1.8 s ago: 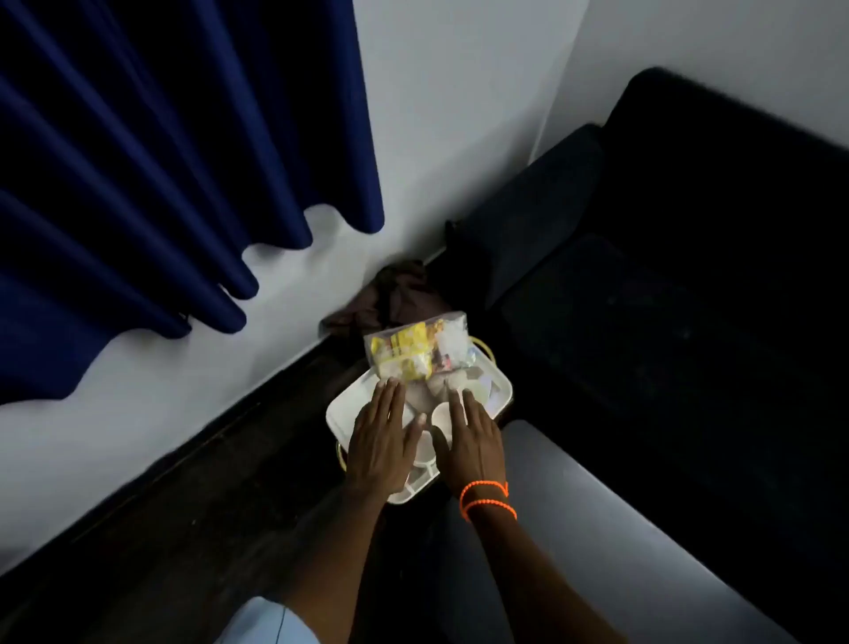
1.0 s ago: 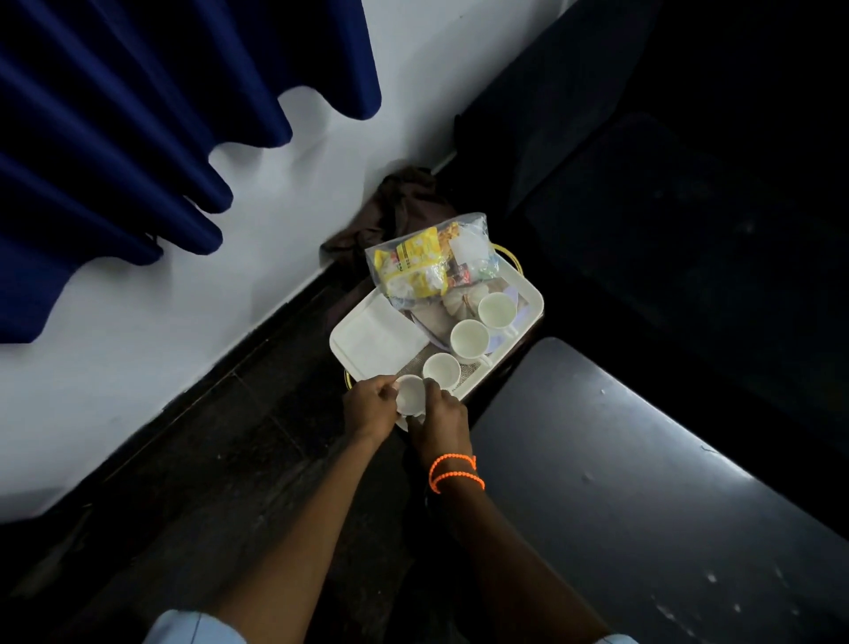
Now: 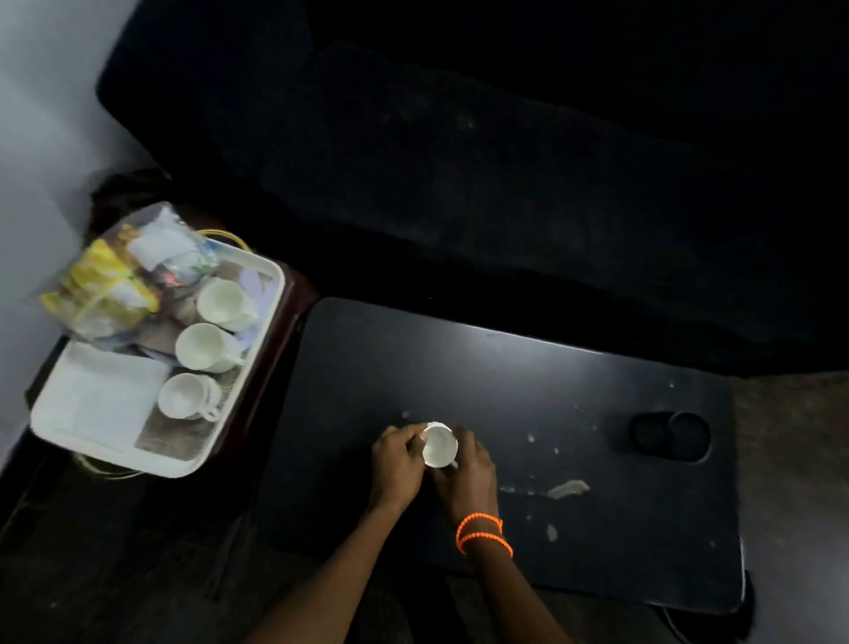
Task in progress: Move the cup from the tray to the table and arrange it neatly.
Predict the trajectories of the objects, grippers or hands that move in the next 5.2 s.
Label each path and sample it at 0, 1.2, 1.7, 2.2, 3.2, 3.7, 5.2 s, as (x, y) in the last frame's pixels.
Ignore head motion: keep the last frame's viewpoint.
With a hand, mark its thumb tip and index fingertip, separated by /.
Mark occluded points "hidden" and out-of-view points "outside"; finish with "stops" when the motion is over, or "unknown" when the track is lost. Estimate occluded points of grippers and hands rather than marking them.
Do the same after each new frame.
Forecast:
small white patterned cup: (439, 446) (459, 462) stops
small white patterned cup: (187, 397) (195, 391) (190, 404) (372, 389) (489, 438) (499, 440) (499, 440)
plain white mug: (204, 348) (204, 348) (204, 348) (204, 348) (204, 348) (204, 348) (378, 390)
left hand: (420, 439)/(426, 426) (200, 399)/(189, 389) (129, 383)/(169, 405) (343, 367)/(357, 380) (489, 390)/(483, 436) (282, 353)/(314, 372) (340, 352)/(371, 381)
right hand: (429, 467)/(446, 442) (223, 424)/(242, 392) (173, 428)/(195, 394) (356, 408)/(374, 380) (484, 429)/(494, 439) (369, 363)/(399, 352) (406, 356)/(395, 377)

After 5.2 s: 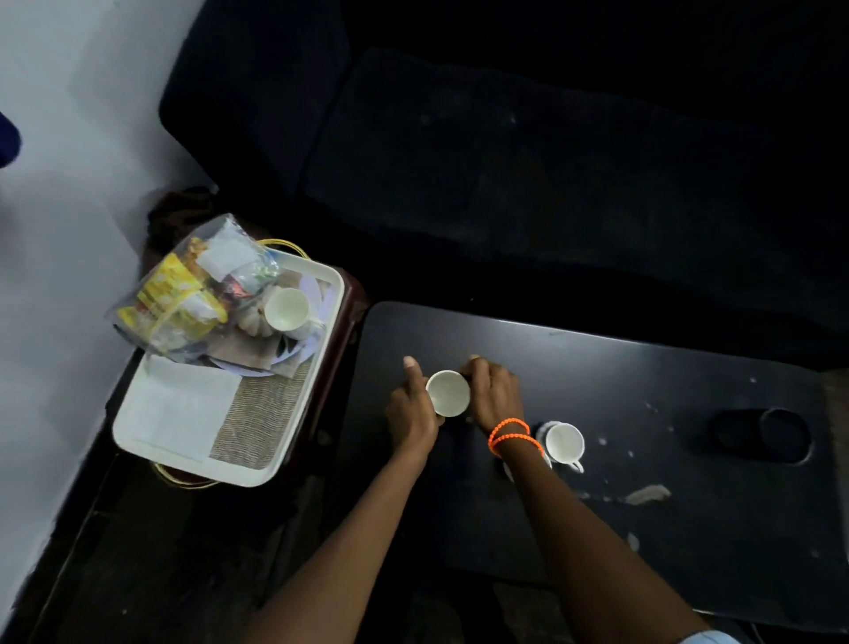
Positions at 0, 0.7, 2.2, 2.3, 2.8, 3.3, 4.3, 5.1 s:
small white patterned cup: (531, 468) (531, 468) (531, 468) (531, 468) (531, 468) (531, 468) (527, 476) (506, 539)
plain white mug: (447, 394) (502, 436) stops
plain white mug: (289, 311) (289, 311) (321, 295) (346, 293) (503, 373) (523, 398) stops
left hand: (408, 357)/(436, 386) (471, 394)/(473, 417) (271, 273)/(304, 290) (303, 270)/(325, 288) (486, 337)/(493, 372) (509, 352)/(504, 390) (492, 455)/(504, 464) (480, 503)/(493, 515)
right hand: (476, 358)/(462, 381) (523, 397)/(511, 419) (316, 306)/(328, 285) (345, 301)/(354, 286) (523, 364)/(515, 383) (556, 397)/(541, 406) (543, 496)/(550, 475) (526, 563)/(511, 537)

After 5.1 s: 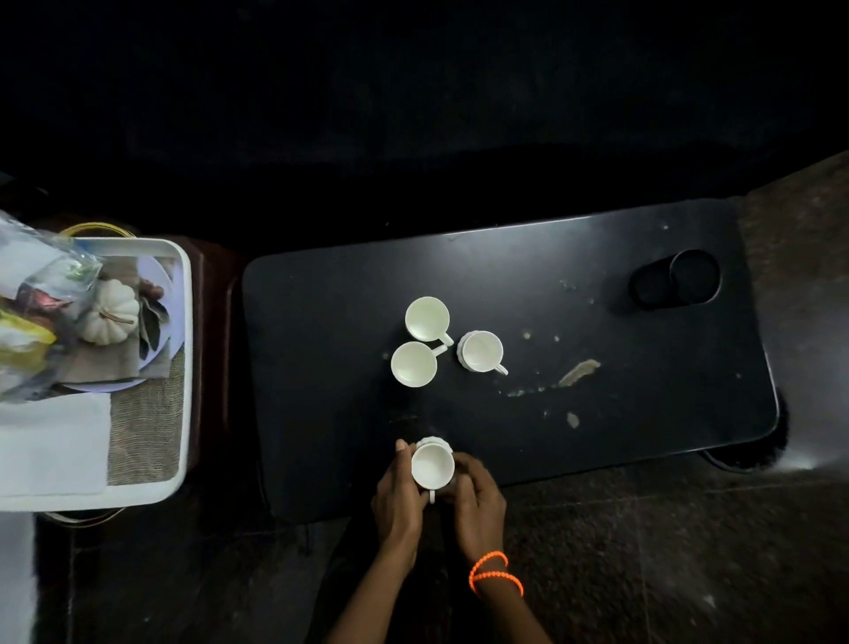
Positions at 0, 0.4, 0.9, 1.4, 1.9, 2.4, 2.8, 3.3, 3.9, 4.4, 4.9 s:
small white patterned cup: (480, 352) (480, 352) (480, 352) (485, 350) (515, 440) (537, 459) stops
plain white mug: (427, 319) (427, 319) (427, 319) (427, 319) (427, 319) (427, 319) (427, 319) (427, 319) (439, 309) (499, 326) (516, 363)
left hand: (400, 439)/(425, 442) (400, 453)/(423, 451) (399, 409)/(412, 406) (467, 340)/(476, 343) (493, 419)/(514, 430) (521, 441)/(530, 438) (512, 440)/(517, 438) (385, 326)/(408, 337) (437, 250)/(445, 283) (472, 284)/(483, 321) (488, 328)/(496, 352)
right hand: (461, 478)/(445, 458) (464, 485)/(450, 465) (525, 411)/(515, 395) (508, 341)/(489, 345) (547, 440)/(520, 432) (564, 464)/(543, 450) (577, 457)/(561, 440) (488, 361)/(473, 361) (487, 295)/(468, 303) (543, 290)/(512, 300) (554, 325)/(521, 334)

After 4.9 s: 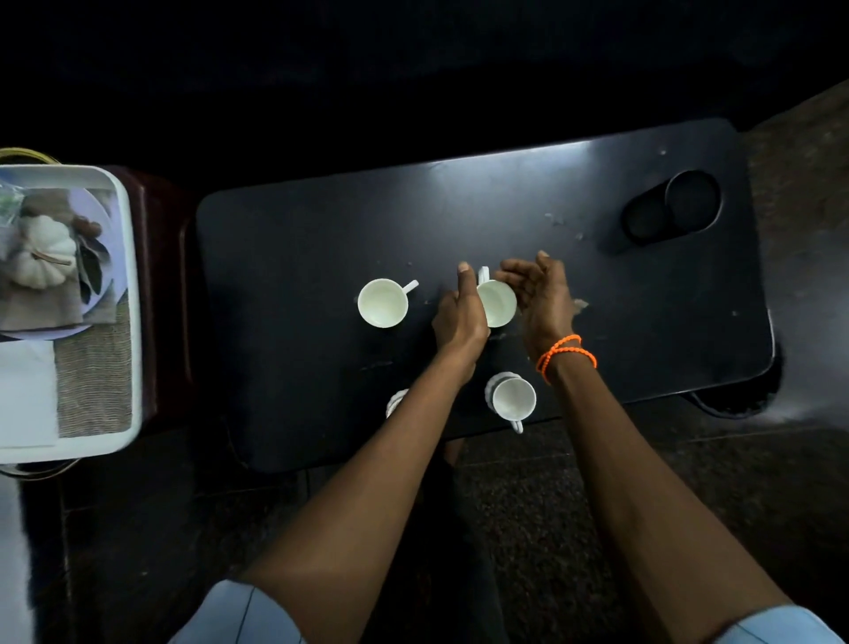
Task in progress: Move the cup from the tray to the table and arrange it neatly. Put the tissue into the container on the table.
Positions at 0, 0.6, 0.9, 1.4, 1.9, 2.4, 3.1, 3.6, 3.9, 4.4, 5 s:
small white patterned cup: (397, 404) (397, 404) (397, 404) (397, 404) (397, 404) (397, 404) (411, 415) (404, 418) stops
white tissue: (28, 393) (28, 393) (28, 393) (28, 393) (28, 393) (28, 393) (28, 393) (28, 393) (28, 393) outside (78, 316)
left hand: (462, 261)/(475, 292) (425, 267)/(424, 309) (365, 259)/(378, 289) (345, 287)/(370, 307) (332, 287)/(366, 309) (379, 382)/(364, 376) (434, 420)/(405, 389) (282, 352)/(255, 334) (80, 364)/(47, 354) outside outside
right hand: (536, 258)/(500, 269) (472, 294)/(459, 288) (400, 301)/(390, 302) (398, 286)/(379, 290) (398, 289)/(378, 290) (482, 354)/(510, 336) (480, 403)/(516, 372) (316, 351)/(332, 312) (103, 345)/(105, 313) outside (27, 305)/(36, 302)

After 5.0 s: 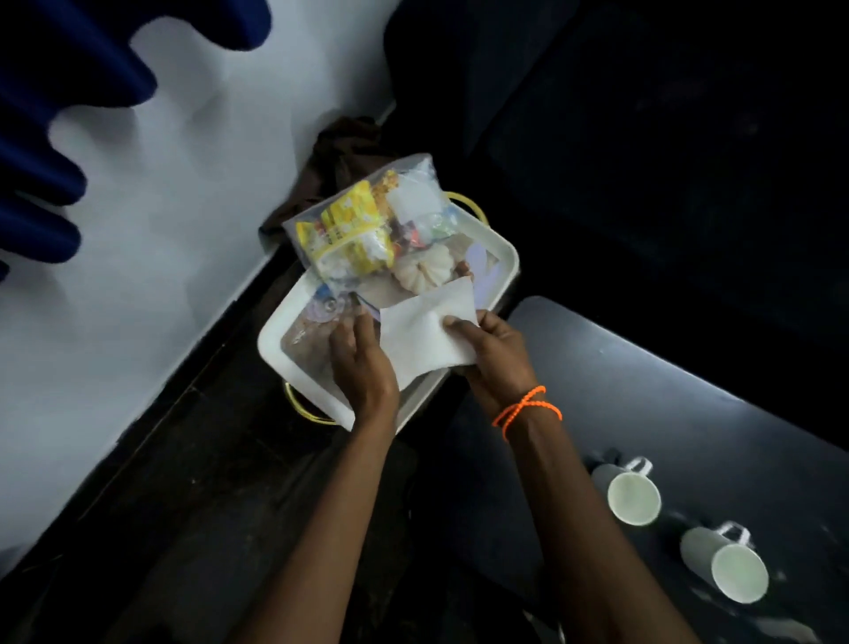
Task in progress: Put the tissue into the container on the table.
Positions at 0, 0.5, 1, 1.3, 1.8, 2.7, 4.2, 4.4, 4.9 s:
white tissue: (427, 331) (668, 423) outside outside outside outside outside stops
left hand: (361, 315)/(354, 315) (660, 421)/(631, 392) outside outside outside outside outside outside outside
right hand: (443, 323)/(444, 322) (698, 452)/(717, 453) outside outside outside outside outside outside outside

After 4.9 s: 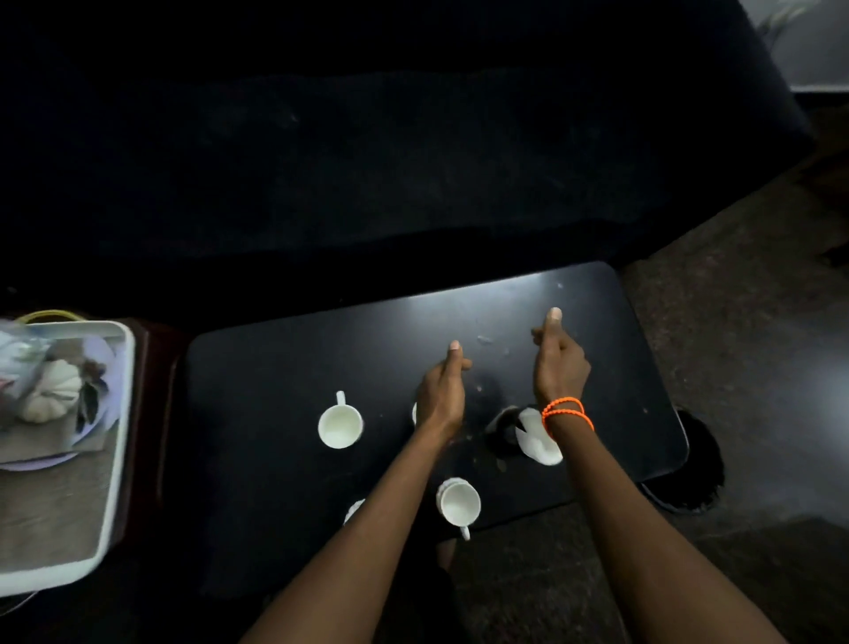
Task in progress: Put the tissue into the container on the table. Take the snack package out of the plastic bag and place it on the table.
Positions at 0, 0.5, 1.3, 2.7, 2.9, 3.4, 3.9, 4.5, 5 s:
clear zip bag of snacks: (19, 365) (19, 365) (50, 374) (210, 380) (269, 395) (270, 421) (281, 419) (295, 413) (285, 430)
left hand: (455, 344)/(476, 365) (147, 338)/(201, 346) outside (34, 383)/(38, 361) (111, 386)/(141, 380) (157, 411)/(172, 406) (175, 399)/(204, 391) (140, 410)/(124, 395) (104, 419)/(98, 408)
right hand: (558, 313)/(527, 331) (264, 297)/(273, 310) outside (58, 372)/(83, 371) (140, 390)/(164, 389) (171, 405)/(189, 402) (163, 430)/(187, 385) (254, 365)/(257, 381) (152, 413)/(158, 410)

